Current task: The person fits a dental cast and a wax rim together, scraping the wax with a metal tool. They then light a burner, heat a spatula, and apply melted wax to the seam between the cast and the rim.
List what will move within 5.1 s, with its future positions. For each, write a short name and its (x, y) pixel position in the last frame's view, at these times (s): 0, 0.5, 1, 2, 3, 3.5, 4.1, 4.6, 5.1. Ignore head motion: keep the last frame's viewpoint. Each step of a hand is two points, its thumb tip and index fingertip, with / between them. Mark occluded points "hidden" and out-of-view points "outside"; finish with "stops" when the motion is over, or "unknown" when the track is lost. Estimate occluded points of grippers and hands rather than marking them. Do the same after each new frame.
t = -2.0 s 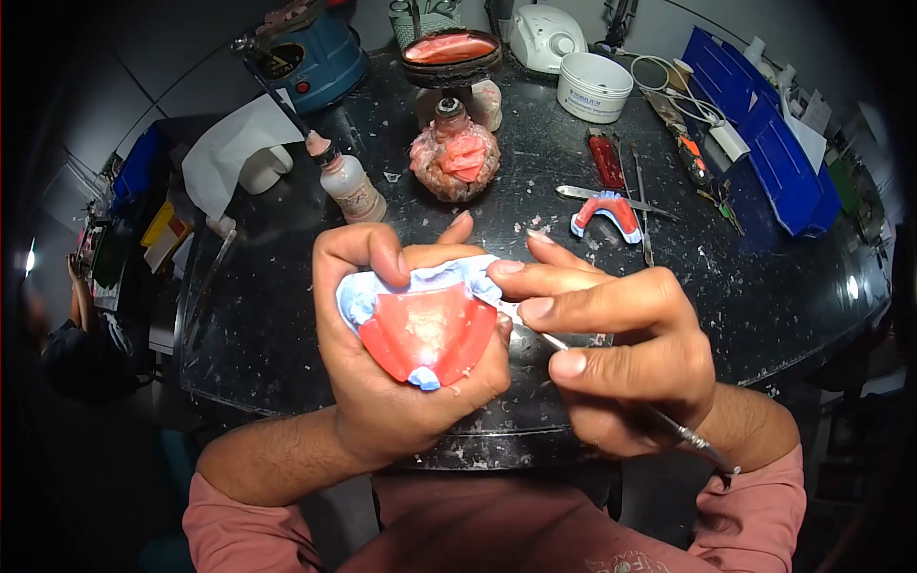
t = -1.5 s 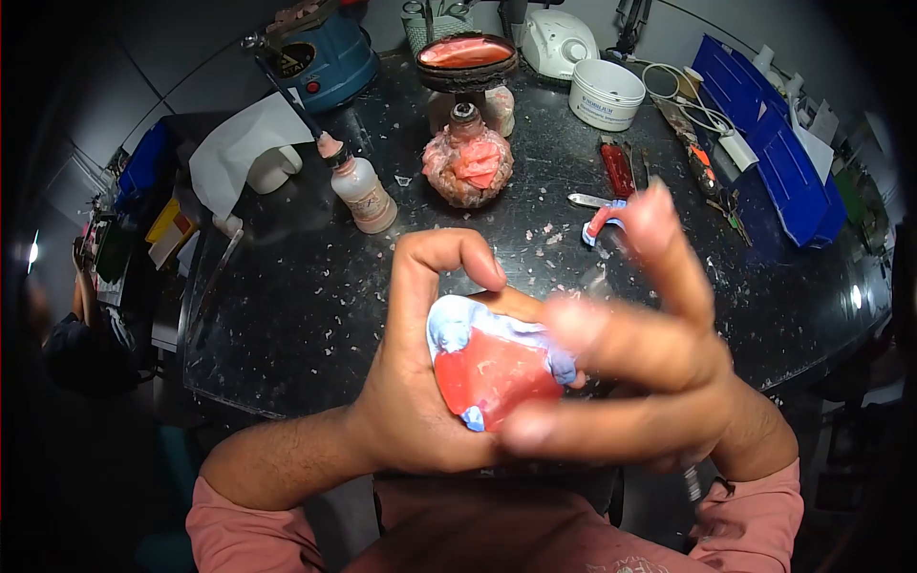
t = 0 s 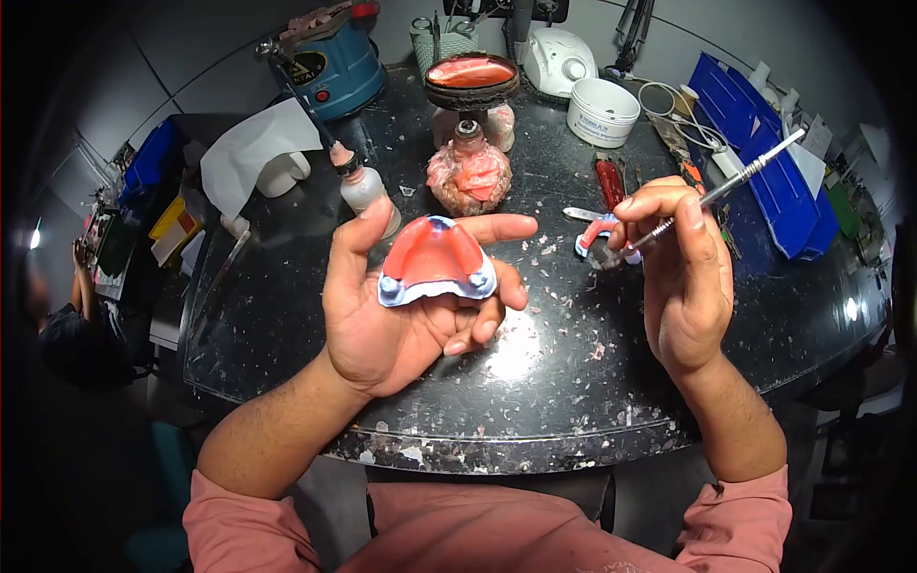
upper dental cast with red wax palate and rim: (436, 262) (419, 241) (426, 240) (411, 232) (416, 236) (402, 228) stops
thin double-ended metal wax carver: (709, 196) (546, 307) (557, 260) (544, 311) stops
flat-bladed metal wax spatula: (643, 212) (643, 212) (643, 212) (676, 227) (566, 105) (569, 107) (648, 168) (648, 223) (648, 223)
red lighter: (610, 183) (610, 183) (610, 183) (610, 183) (610, 183) (610, 183) (610, 183) (605, 126) (613, 134)
left hand: (367, 196)/(516, 224) (415, 203)/(453, 209) (404, 190)/(447, 211) (390, 171)/(431, 184) (367, 195)/(437, 199) (347, 199)/(415, 195) (346, 193)/(425, 191) (414, 199)/(437, 189) (324, 169)/(443, 188)
right hand: (704, 201)/(632, 208) (556, 329)/(587, 331) (564, 308)/(586, 313) (654, 193)/(670, 195) (608, 125)/(586, 102) (605, 124)/(587, 104) (646, 162)/(654, 160) (593, 114)/(599, 114) (609, 102)/(562, 92)

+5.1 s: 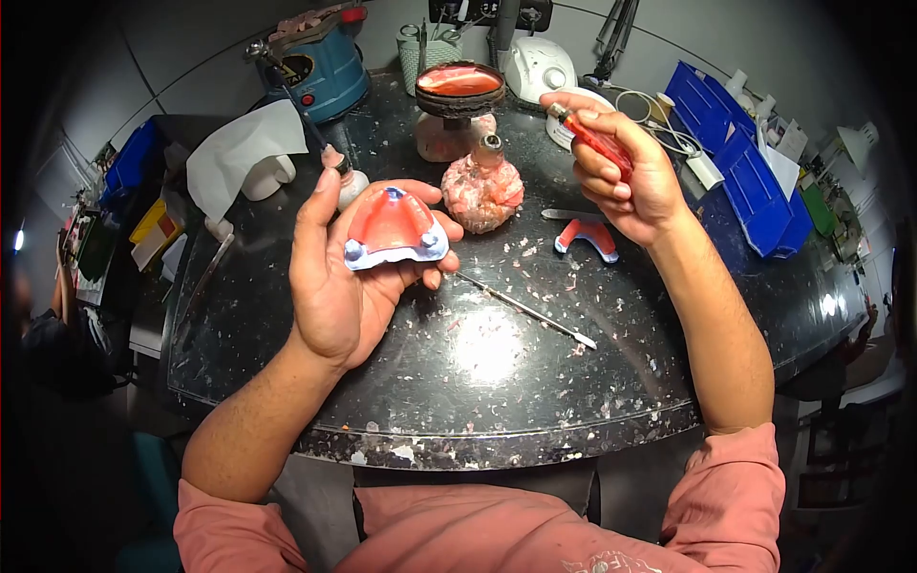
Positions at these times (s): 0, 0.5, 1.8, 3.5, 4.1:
upper dental cast with red wax palate and rim: (394, 231) (391, 230) (411, 222) (418, 242) (416, 241)
red lighter: (595, 142) (565, 166) (645, 169) hidden hidden
left hand: (320, 171)/(433, 192) (337, 175)/(419, 176) (359, 193)/(433, 192) (480, 285)/(457, 211) (475, 284)/(450, 201)
right hand: (591, 111)/(546, 102) (560, 141)/(529, 136) (640, 136)/(642, 128) unknown

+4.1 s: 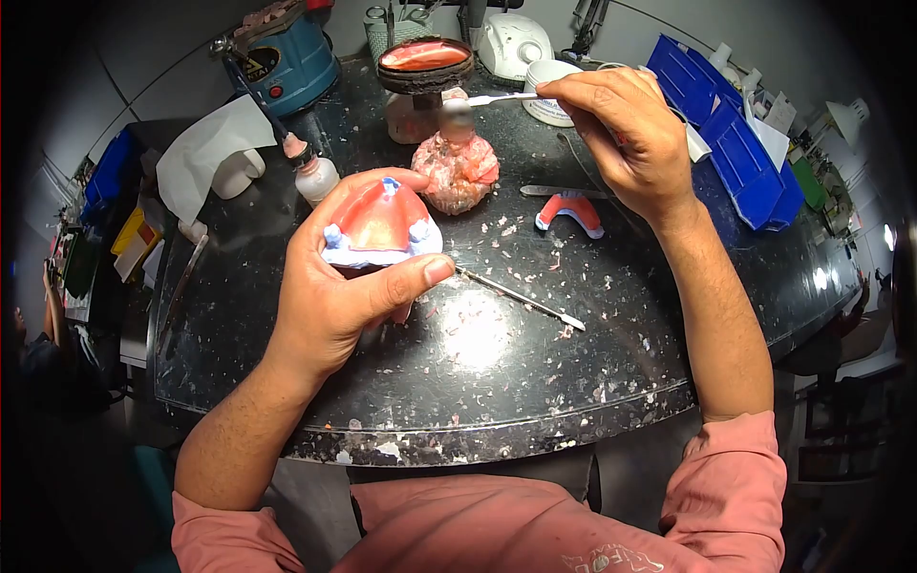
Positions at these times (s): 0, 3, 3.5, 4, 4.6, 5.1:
upper dental cast with red wax palate and rim: (381, 226) (379, 223) (364, 214) (366, 215) (372, 220) (374, 223)
flat-bladed metal wax spatula: hidden (528, 96) (522, 99) (480, 160) (480, 153) (488, 172)
left hand: (446, 268)/(417, 181) (443, 265)/(418, 186) (438, 254)/(401, 178) (439, 252)/(396, 167) (451, 268)/(406, 168) unknown

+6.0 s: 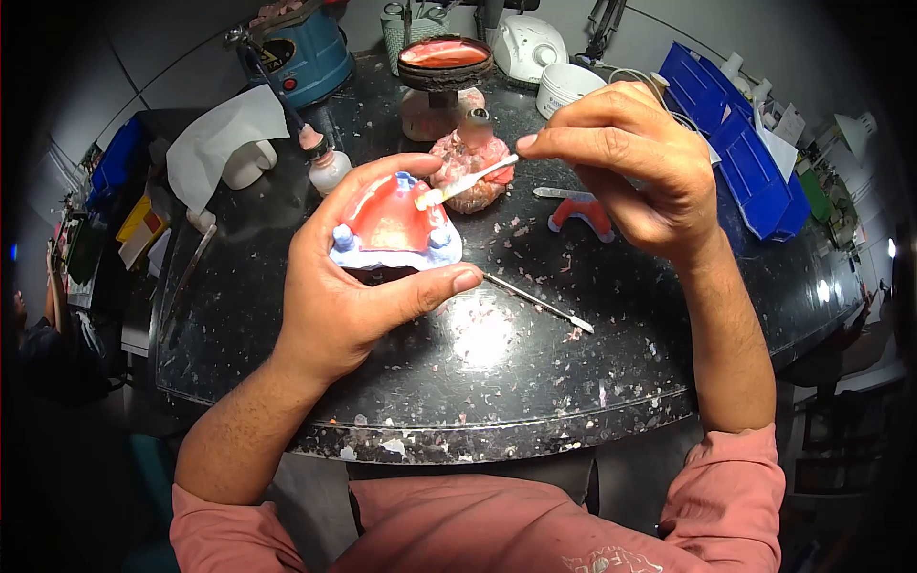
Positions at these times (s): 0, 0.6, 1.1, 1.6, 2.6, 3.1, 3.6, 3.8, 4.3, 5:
upper dental cast with red wax palate and rim: (394, 223) (394, 222) (393, 223) (384, 212) (423, 193) (387, 229) (389, 210) (400, 196) (370, 196) (357, 197)
flat-bladed metal wax spatula: (507, 160) (508, 156) (508, 151) (520, 193) (542, 58) (556, 60) (539, 89) (543, 90) (535, 116) (541, 112)
left hand: (473, 284)/(433, 166) (472, 282)/(433, 165) (473, 283)/(432, 164) (462, 268)/(424, 163) (460, 256)/(418, 139) (465, 266)/(407, 169) (323, 194)/(404, 149) (410, 238)/(397, 137) (432, 224)/(366, 166) (419, 217)/(355, 178)
right hand: (576, 168)/(539, 143) (577, 167)/(537, 142) (579, 167)/(539, 142) (595, 182)/(551, 165) (593, 88)/(574, 56) (606, 97)/(583, 69) (594, 119)/(569, 88) (596, 119)/(569, 90) (584, 138)/(558, 115) (590, 130)/(566, 108)

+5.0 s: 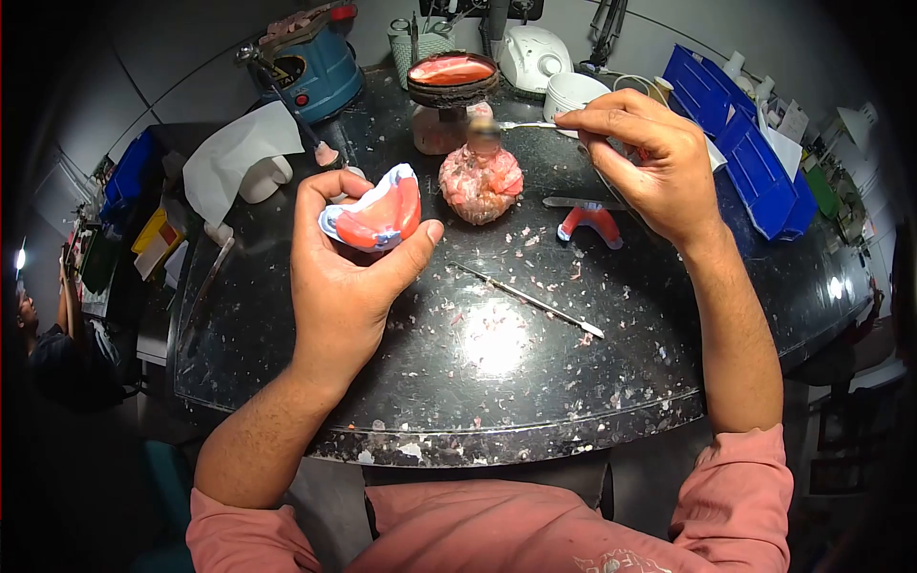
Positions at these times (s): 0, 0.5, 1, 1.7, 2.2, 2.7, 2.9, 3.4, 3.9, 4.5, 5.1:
upper dental cast with red wax palate and rim: (372, 212) (369, 212) (364, 209) (368, 213) (373, 216) (380, 221) (375, 216) (376, 217) (395, 217) (420, 243) (411, 262)
flat-bladed metal wax spatula: (546, 125) (546, 123) (483, 190) (489, 187) (495, 192) (501, 177) (494, 201) (497, 191) (541, 141) (557, 110) (553, 120)
left hand: (433, 230)/(370, 194) (429, 223)/(364, 193) (427, 223)/(360, 195) (434, 228)/(365, 195) (439, 236)/(370, 197) (445, 242)/(375, 197) (441, 239)/(373, 197) (443, 238)/(374, 196) (443, 242)/(387, 198) (375, 204)/(447, 197) (384, 194)/(448, 220)
right hand: (594, 141)/(569, 121) (596, 139)/(572, 120) (564, 207)/(508, 174) (568, 203)/(516, 172) (578, 202)/(525, 176) (580, 194)/(529, 165) (577, 207)/(523, 181) (579, 201)/(528, 173) (592, 157)/(563, 136) (609, 133)/(583, 110) (595, 79)/(572, 56)

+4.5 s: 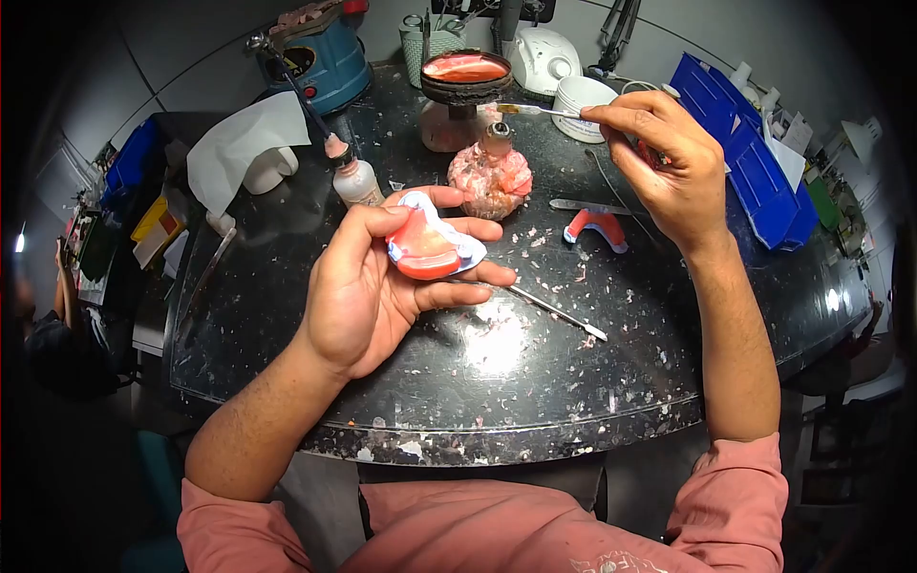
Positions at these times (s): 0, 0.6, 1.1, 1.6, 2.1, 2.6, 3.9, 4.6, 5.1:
upper dental cast with red wax palate and rim: (430, 239) (420, 258) (447, 248) (447, 243) (452, 246) (452, 244) (440, 302) (437, 285) hidden
flat-bladed metal wax spatula: (570, 113) (566, 123) (562, 132) (496, 215) (500, 205) (496, 222) (629, 193) (675, 160) (542, 129)
U-shaped lower dental cast with wax rim: (596, 225) (596, 225) (596, 225) (596, 225) (596, 225) hidden (592, 222) (620, 208) (461, 223)
left hand: (386, 198)/(458, 194) (396, 189)/(459, 218) (474, 282)/(466, 185) (485, 273)/(456, 192) (489, 282)/(460, 197) (491, 282)/(461, 197) (464, 259)/(462, 258) (436, 223)/(446, 246) (398, 199)/(492, 225)
right hand: (620, 138)/(597, 114) (609, 84)/(588, 60) (607, 159)/(586, 133) (566, 229)/(531, 197) (569, 225)/(537, 192) (566, 231)/(533, 200) (608, 231)/(626, 225) (635, 200)/(632, 181) (552, 193)/(531, 131)

